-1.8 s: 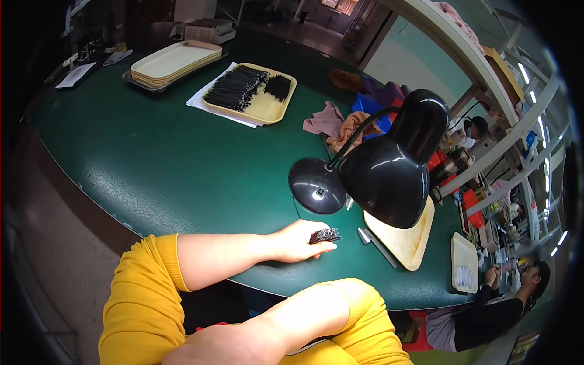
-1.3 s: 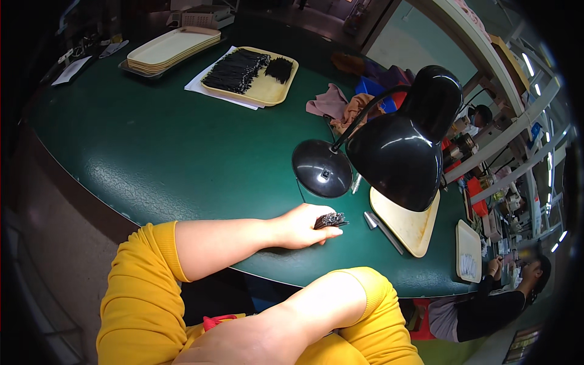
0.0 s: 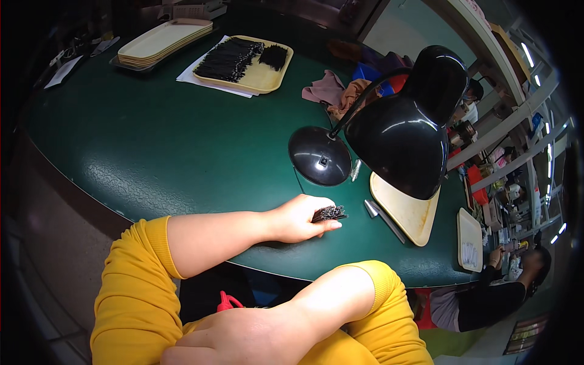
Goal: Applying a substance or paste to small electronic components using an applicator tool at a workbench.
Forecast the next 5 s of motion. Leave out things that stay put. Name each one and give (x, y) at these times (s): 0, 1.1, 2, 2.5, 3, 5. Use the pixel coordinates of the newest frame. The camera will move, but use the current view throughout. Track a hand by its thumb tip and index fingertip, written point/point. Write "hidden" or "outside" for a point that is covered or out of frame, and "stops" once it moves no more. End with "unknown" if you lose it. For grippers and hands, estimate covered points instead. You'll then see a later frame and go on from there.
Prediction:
bundle of thin black rods with metal tips: (328, 214) (330, 214) hidden hidden (344, 208) (321, 205)
smartphone in red case: hidden hidden (149, 204) (149, 209) (139, 277) hidden
right hand: outside outside (181, 286)/(189, 201) (182, 291)/(189, 203) (215, 357)/(182, 290) outside

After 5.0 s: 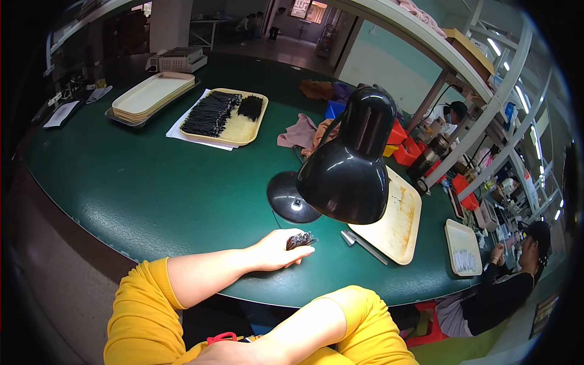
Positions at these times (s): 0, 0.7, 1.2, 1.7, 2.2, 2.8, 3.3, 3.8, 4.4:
bundle of thin black rods with metal tips: (300, 240) (282, 213) (273, 209) (258, 193) (254, 189) (254, 188) (248, 172) (241, 172) (237, 171)
single thin black rod: (276, 220) (276, 220) (276, 220) (276, 220) (276, 220) (276, 195) (275, 175) (267, 172) hidden
left hand: (312, 250)/(306, 254) (288, 215)/(284, 210) (284, 222)/(269, 212) (264, 204)/(254, 196) (260, 197)/(249, 191) (255, 197)/(249, 192) (265, 179)/(267, 180) (261, 177)/(260, 180) (255, 176)/(252, 180)

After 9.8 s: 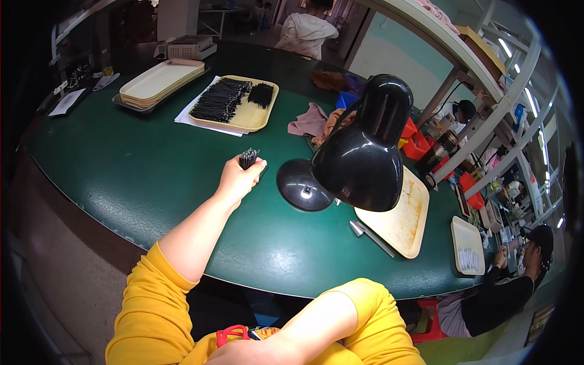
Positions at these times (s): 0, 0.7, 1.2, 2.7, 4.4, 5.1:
bundle of thin black rods with metal tips: (248, 159) (259, 177) (260, 172) (265, 176) hidden (264, 176)
left hand: (264, 163)/(262, 165) (262, 184)/(259, 176) (265, 178)/(260, 172) (272, 179)/(266, 175) unknown

